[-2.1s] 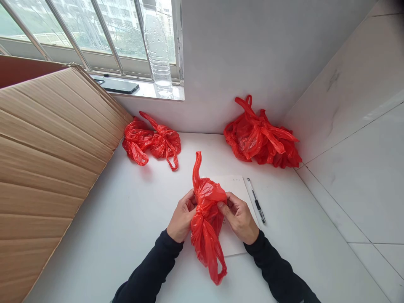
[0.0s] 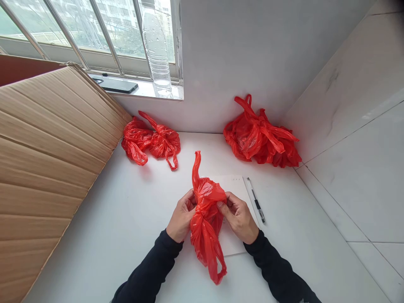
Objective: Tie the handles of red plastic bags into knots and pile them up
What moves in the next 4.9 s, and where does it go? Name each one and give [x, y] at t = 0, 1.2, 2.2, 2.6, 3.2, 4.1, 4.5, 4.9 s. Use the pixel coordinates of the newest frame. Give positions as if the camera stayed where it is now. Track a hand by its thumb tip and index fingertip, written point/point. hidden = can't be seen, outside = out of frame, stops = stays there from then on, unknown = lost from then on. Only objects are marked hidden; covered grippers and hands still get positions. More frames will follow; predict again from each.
knotted red plastic bag: [206, 215] [207, 214] [207, 214] [208, 214] [210, 215] [214, 209] [214, 206] [214, 204]
right hand: [219, 203]/[213, 202] [218, 202]/[214, 203] [219, 203]/[215, 204] [219, 202]/[215, 206] [219, 203]/[219, 209] [221, 202]/[220, 199] stops

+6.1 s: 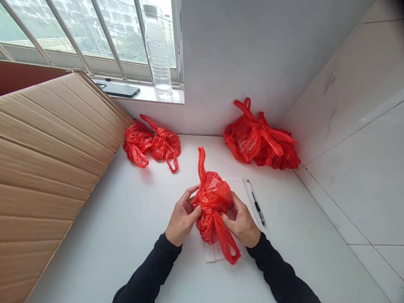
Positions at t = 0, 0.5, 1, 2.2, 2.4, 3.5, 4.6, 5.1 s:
knotted red plastic bag: [213, 205] [214, 202] [216, 201] [214, 202] [216, 201] [214, 196] stops
right hand: [217, 212]/[217, 201] [221, 207]/[220, 197] [222, 203]/[221, 195] [216, 217]/[219, 192] [218, 212]/[222, 188] [220, 210]/[223, 183] [217, 221]/[222, 182] [217, 219]/[223, 182]

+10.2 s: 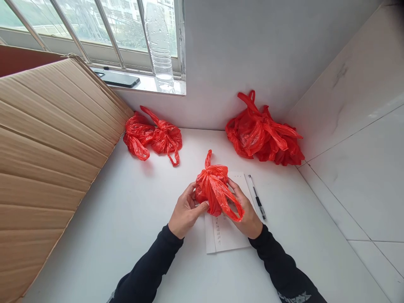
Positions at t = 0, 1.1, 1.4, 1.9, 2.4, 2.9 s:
knotted red plastic bag: [211, 189] [211, 190] [208, 189] [167, 138] [186, 136] [185, 152]
left hand: [212, 201]/[209, 186] [210, 199]/[209, 184] [205, 197]/[204, 185] [169, 147]/[162, 132] [193, 136]/[190, 129] [189, 157]/[190, 144]
right hand: [220, 205]/[224, 178] [220, 207]/[222, 179] [217, 207]/[221, 180] [218, 203]/[213, 188] [218, 206]/[211, 193] [215, 208]/[211, 197]

